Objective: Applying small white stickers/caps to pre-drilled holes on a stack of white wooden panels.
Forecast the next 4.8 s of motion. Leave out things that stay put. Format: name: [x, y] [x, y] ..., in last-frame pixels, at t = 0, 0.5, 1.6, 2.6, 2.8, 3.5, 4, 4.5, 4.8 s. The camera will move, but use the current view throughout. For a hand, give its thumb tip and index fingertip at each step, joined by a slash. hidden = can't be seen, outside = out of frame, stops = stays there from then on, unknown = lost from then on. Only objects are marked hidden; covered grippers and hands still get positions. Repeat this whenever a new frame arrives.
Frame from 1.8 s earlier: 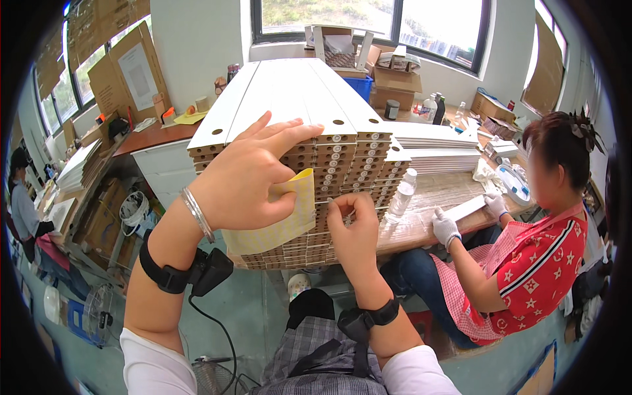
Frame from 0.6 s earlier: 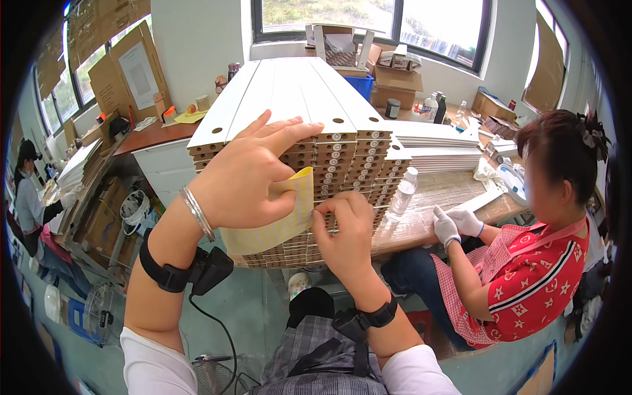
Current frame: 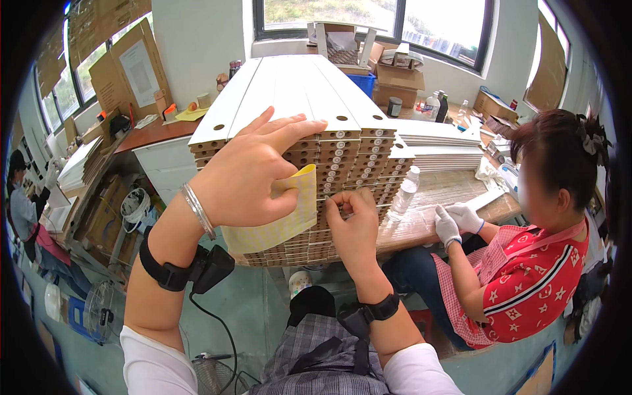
yellow-backed sheet of white stickers: [278, 220] [278, 221] [276, 224] [274, 239] [293, 259] [335, 301] [324, 315] [318, 322] [315, 321]
left hand: [284, 189]/[275, 186] [283, 188]/[276, 185] [281, 192]/[277, 187] [269, 215]/[265, 211] [274, 246]/[284, 235] [308, 339]/[284, 299] [318, 346]/[318, 329] [310, 344]/[310, 332] [309, 335]/[305, 318]
right hand: [329, 205]/[334, 206] [337, 200]/[340, 200] [326, 211]/[330, 213] [323, 262]/[328, 261] [334, 278]/[335, 278] [365, 317]/[357, 318] [350, 338]/[350, 319] [345, 339]/[346, 331] [348, 331]/[350, 329]

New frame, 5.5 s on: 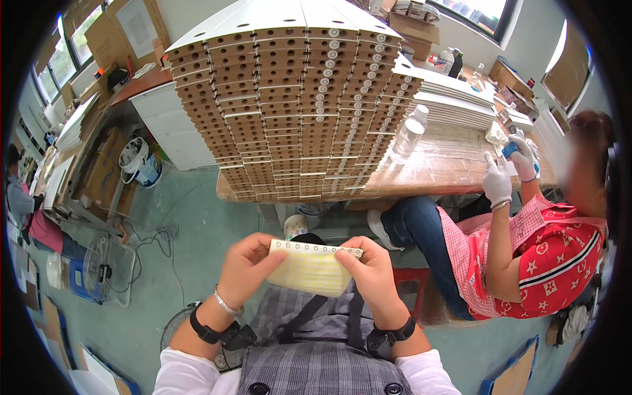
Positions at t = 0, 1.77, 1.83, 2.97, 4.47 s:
yellow-backed sheet of white stickers: [311, 268] [272, 220] [272, 219] hidden [257, 222]
left hand: [288, 258]/[288, 250] [257, 211]/[256, 200] [255, 210]/[254, 199] unknown
right hand: [336, 254]/[337, 253] [320, 147]/[324, 149] [318, 155]/[323, 154] [312, 148]/[319, 151] [310, 158]/[316, 162]

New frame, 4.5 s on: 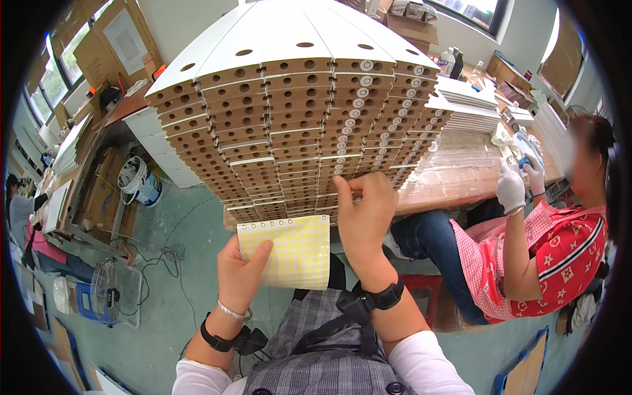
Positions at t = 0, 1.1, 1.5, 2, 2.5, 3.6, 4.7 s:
yellow-backed sheet of white stickers: [287, 253] [278, 265] [267, 269] [267, 271] [275, 273] [277, 275] [283, 271]
left hand: [268, 243]/[266, 233] [257, 254]/[256, 242] [246, 259]/[245, 248] [247, 261]/[246, 250] [263, 264]/[265, 253] [260, 257]/[262, 248] [263, 254]/[266, 248]
right hand: [340, 183]/[348, 187] [318, 232]/[319, 230] [320, 217]/[325, 216] [316, 207]/[323, 212] [296, 250]/[295, 248] [302, 230]/[304, 229] [318, 204]/[326, 206]

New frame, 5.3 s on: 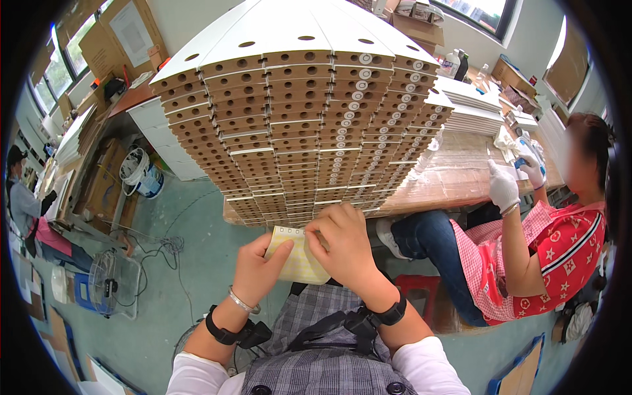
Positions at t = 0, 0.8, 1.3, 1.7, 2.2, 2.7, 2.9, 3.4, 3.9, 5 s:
yellow-backed sheet of white stickers: [298, 257] [305, 254] [308, 253] [312, 252] [309, 258] [305, 268] [307, 274] [310, 262] [321, 251] [321, 256]
left hand: [290, 244]/[290, 239] [288, 237]/[290, 234] [290, 235]/[292, 232] [295, 234]/[297, 232] [291, 240]/[292, 238] [301, 254]/[300, 250] [296, 249]/[296, 246] [291, 242]/[292, 241] [301, 233]/[301, 231] [304, 233]/[304, 231]
right hand: [311, 233]/[313, 230] [336, 190]/[343, 191] [344, 182]/[351, 187] [350, 187]/[352, 183] [348, 198]/[348, 191] [317, 246]/[319, 244] [319, 241]/[321, 239] [338, 197]/[343, 196] [349, 194]/[353, 196] [345, 191]/[350, 192]

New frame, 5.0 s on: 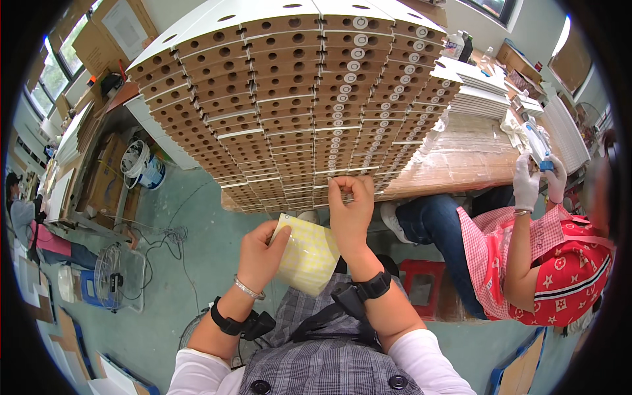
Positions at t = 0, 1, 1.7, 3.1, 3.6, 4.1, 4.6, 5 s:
yellow-backed sheet of white stickers: [306, 254] [303, 266] [305, 260] [337, 271] [334, 285] [334, 293] [350, 309] [348, 320]
left hand: [288, 230]/[289, 226] [295, 238]/[295, 230] [286, 236]/[287, 233] [327, 307]/[316, 274] [327, 316]/[326, 298] [327, 320]/[326, 302] [345, 321]/[346, 310] [334, 318]/[331, 314]
right hand: [331, 185]/[336, 186] [303, 231]/[305, 228] [329, 191]/[334, 192] [375, 279]/[368, 275] [363, 309]/[360, 291] [373, 307]/[375, 304] [364, 315]/[366, 311] [362, 312]/[364, 310]

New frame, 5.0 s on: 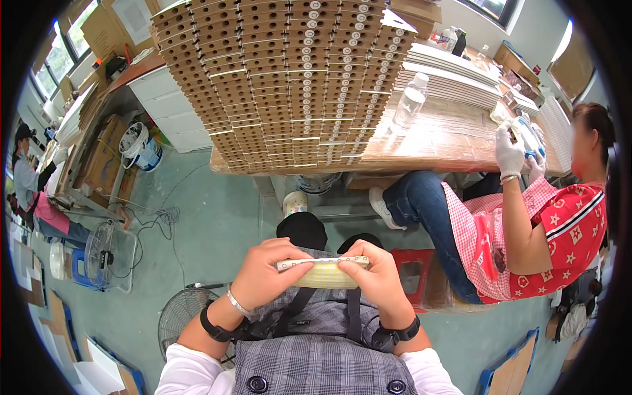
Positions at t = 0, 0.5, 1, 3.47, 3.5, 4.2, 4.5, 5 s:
yellow-backed sheet of white stickers: [324, 272] [313, 264] [295, 256] [263, 217] [262, 216] [271, 213] stops
left hand: [308, 267]/[306, 262] [299, 257]/[299, 249] [279, 246]/[278, 240] [246, 212]/[246, 209] [247, 212]/[247, 209] [256, 205]/[256, 203] stops
right hand: [339, 264]/[342, 263] [331, 251]/[333, 249] [331, 237]/[333, 232] [321, 149]/[326, 150] [319, 153]/[323, 153] [298, 184]/[301, 181] [309, 155]/[315, 156] [302, 174]/[306, 173]

